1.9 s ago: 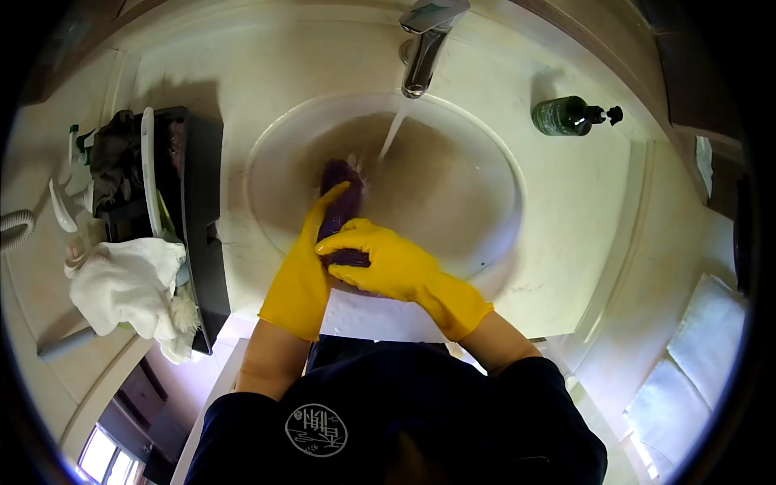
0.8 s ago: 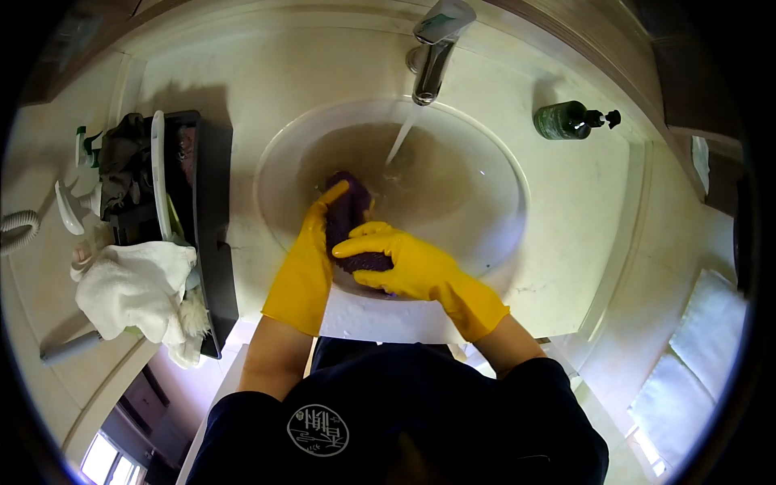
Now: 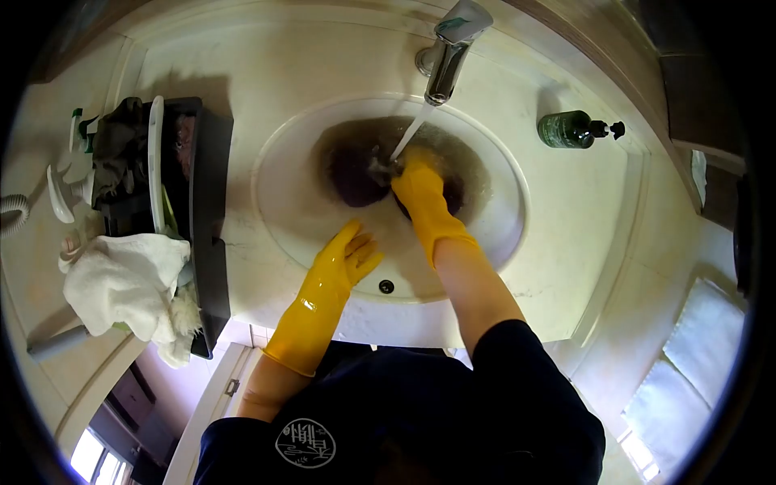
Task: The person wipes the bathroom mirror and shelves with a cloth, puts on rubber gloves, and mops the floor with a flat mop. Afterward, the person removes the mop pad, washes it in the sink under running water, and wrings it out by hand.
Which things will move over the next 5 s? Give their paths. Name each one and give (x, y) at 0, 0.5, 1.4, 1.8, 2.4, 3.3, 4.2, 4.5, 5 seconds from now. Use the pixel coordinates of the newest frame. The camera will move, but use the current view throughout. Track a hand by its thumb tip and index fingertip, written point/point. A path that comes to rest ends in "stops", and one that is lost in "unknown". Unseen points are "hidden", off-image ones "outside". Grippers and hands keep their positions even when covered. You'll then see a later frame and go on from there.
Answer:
purple mop pad: (378, 179) (351, 237) (297, 249) (297, 249) (304, 251) (401, 240) (418, 243) (418, 236) (415, 247)
left hand: (350, 224)/(361, 227) (351, 251)/(363, 235) (291, 274)/(279, 255) (289, 272)/(278, 256) (297, 265)/(296, 243) (421, 279)/(390, 205) (398, 252)/(416, 251) (415, 256)/(398, 218) (385, 231)/(416, 231)
right hand: (395, 181)/(402, 160) (423, 196)/(425, 141) (409, 160)/(409, 152) (401, 160)/(399, 154) (380, 231)/(371, 228) (399, 194)/(397, 173) (434, 189)/(436, 167) (421, 197)/(425, 179) (430, 241)/(443, 211)

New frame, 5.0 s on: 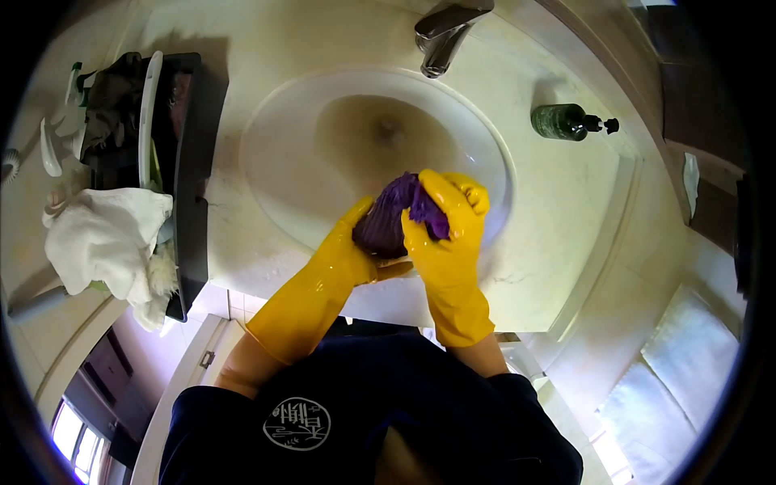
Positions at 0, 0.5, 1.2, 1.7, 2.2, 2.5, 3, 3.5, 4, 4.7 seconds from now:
purple mop pad: (398, 216) (394, 215) (483, 231) (466, 234) (451, 214) (375, 223) (249, 204) (230, 216) (263, 202) (284, 192)
left hand: (369, 200)/(400, 202) (392, 209)/(392, 179) (515, 283)/(513, 278) (504, 294)/(504, 286) (445, 258)/(453, 242) (375, 266)/(368, 195) (255, 227)/(235, 195) (238, 239)/(215, 204) (273, 217)/(254, 185) (288, 197)/(273, 173)
right hand: (414, 209)/(429, 178) (427, 192)/(422, 188) (478, 216)/(479, 210) (457, 225)/(459, 224) (453, 191)/(455, 185) (376, 203)/(388, 185) (453, 232)/(449, 224) (433, 206)/(424, 200) (450, 129)/(437, 114) (419, 103)/(406, 91)

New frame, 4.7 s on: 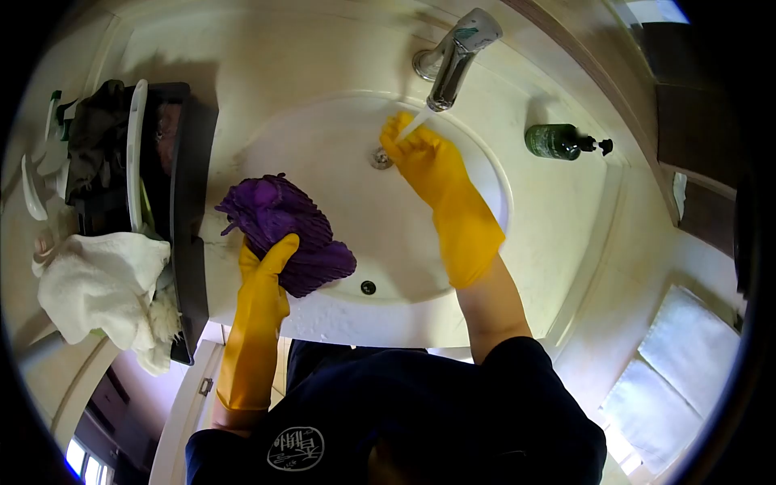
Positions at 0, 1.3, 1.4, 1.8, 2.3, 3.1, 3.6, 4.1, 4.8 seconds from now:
purple mop pad: (287, 233) (358, 255) (363, 259) (371, 261) (365, 177) (373, 180) (371, 180) (350, 208) (376, 161)
left hand: (293, 239)/(273, 213) (332, 251)/(322, 233) (339, 256)/(326, 239) (338, 259)/(326, 241) (304, 205)/(289, 180) (315, 188)/(324, 152) (322, 179)/(308, 147) (342, 169)/(355, 170) (301, 161)/(302, 165)
right hand: (417, 132)/(403, 120) (390, 270)/(389, 258) (399, 276)/(397, 263) (406, 275)/(408, 263) (446, 212)/(457, 188) (435, 206)/(439, 180) (398, 186)/(392, 156) (359, 251)/(343, 227) (396, 174)/(397, 149)

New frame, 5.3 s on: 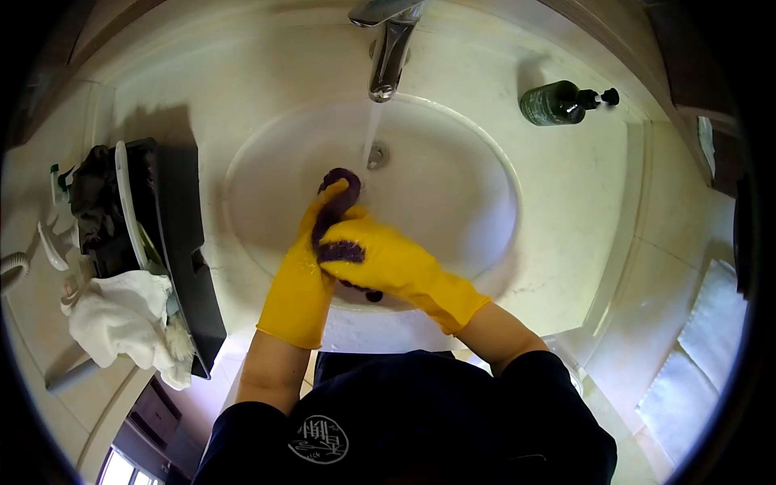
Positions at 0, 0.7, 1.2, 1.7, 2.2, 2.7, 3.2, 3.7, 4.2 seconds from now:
purple mop pad: (337, 227) (364, 161) (351, 236) (368, 162) (330, 225) (374, 166) (338, 196) (394, 213) (358, 168)
left hand: (339, 182)/(349, 189) (285, 171)/(293, 168) (345, 179)/(358, 185) (272, 179)/(285, 178) (322, 176)/(341, 181) (302, 175)/(311, 171) (297, 156)/(317, 152) (361, 197)/(380, 187) (288, 182)/(274, 173)
right hand: (333, 268)/(329, 248) (385, 176)/(372, 141) (341, 254)/(340, 231) (388, 187)/(386, 151) (338, 275)/(321, 251) (401, 167)/(409, 139) (354, 211)/(332, 179) (412, 187)/(416, 179) (419, 209)/(436, 166)

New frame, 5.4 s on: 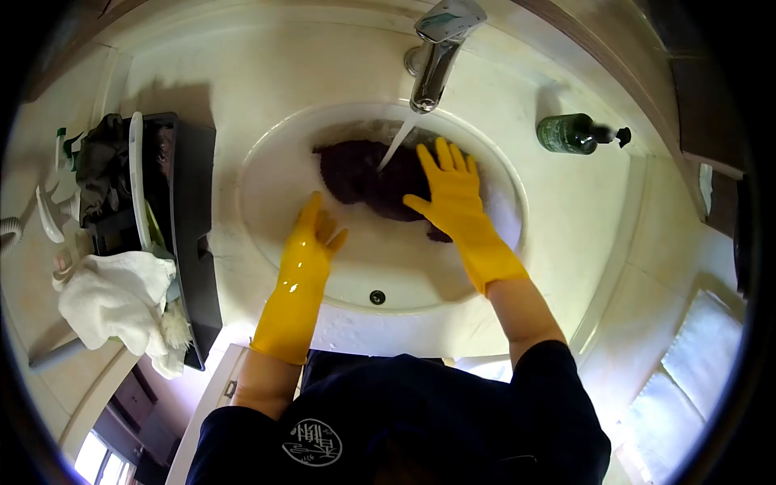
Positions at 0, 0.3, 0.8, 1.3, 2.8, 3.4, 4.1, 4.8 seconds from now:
purple mop pad: (388, 182) (360, 170) (368, 239) (371, 174) (357, 189) (387, 231) (356, 208) (422, 234)
left hand: (317, 200)/(323, 200) (311, 164)/(326, 167) (365, 190)/(376, 191) (293, 185)/(297, 182) (317, 166)/(337, 165) (392, 207)/(396, 195) (323, 165)/(343, 167) (400, 256)/(387, 216)
right hand: (417, 192)/(422, 152) (380, 178)/(372, 152) (357, 258)/(354, 251) (394, 192)/(399, 157) (379, 195)/(376, 168) (389, 223)/(391, 208) (383, 230)/(368, 203) (447, 226)/(447, 213)

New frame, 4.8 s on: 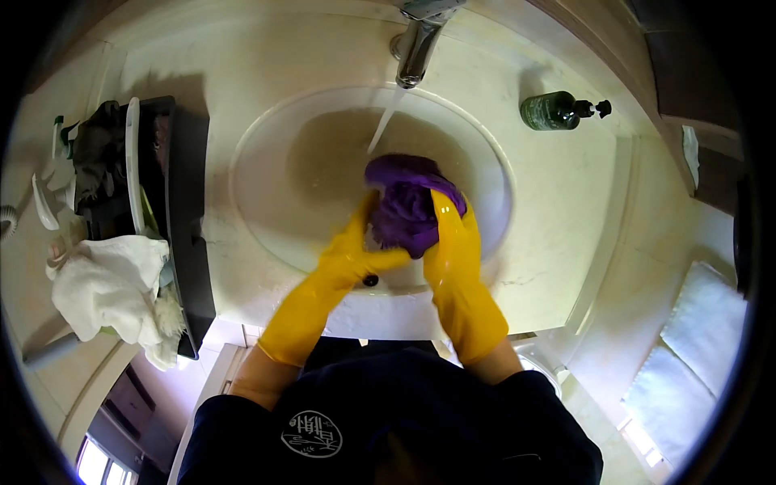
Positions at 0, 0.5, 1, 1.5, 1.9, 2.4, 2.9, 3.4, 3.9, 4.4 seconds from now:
purple mop pad: (410, 204) (363, 160) (358, 192) (374, 169) (351, 180) (364, 209) (329, 175) (356, 208) (381, 179) (364, 202)
left hand: (389, 230)/(376, 194) (331, 198)/(330, 195) (335, 156)/(355, 147) (320, 197)/(326, 193) (310, 146)/(331, 146) (336, 172)/(340, 175) (333, 191)/(327, 193) (355, 174)/(373, 178) (307, 193)/(313, 193) (340, 155)/(358, 145)
right hand: (434, 196)/(434, 186) (399, 170)/(387, 139) (359, 253)/(350, 238) (409, 180)/(411, 150) (362, 198)/(344, 170) (379, 212)/(382, 193) (397, 184)/(387, 149) (345, 258)/(340, 240) (412, 205)/(403, 161) (383, 248)/(364, 227)

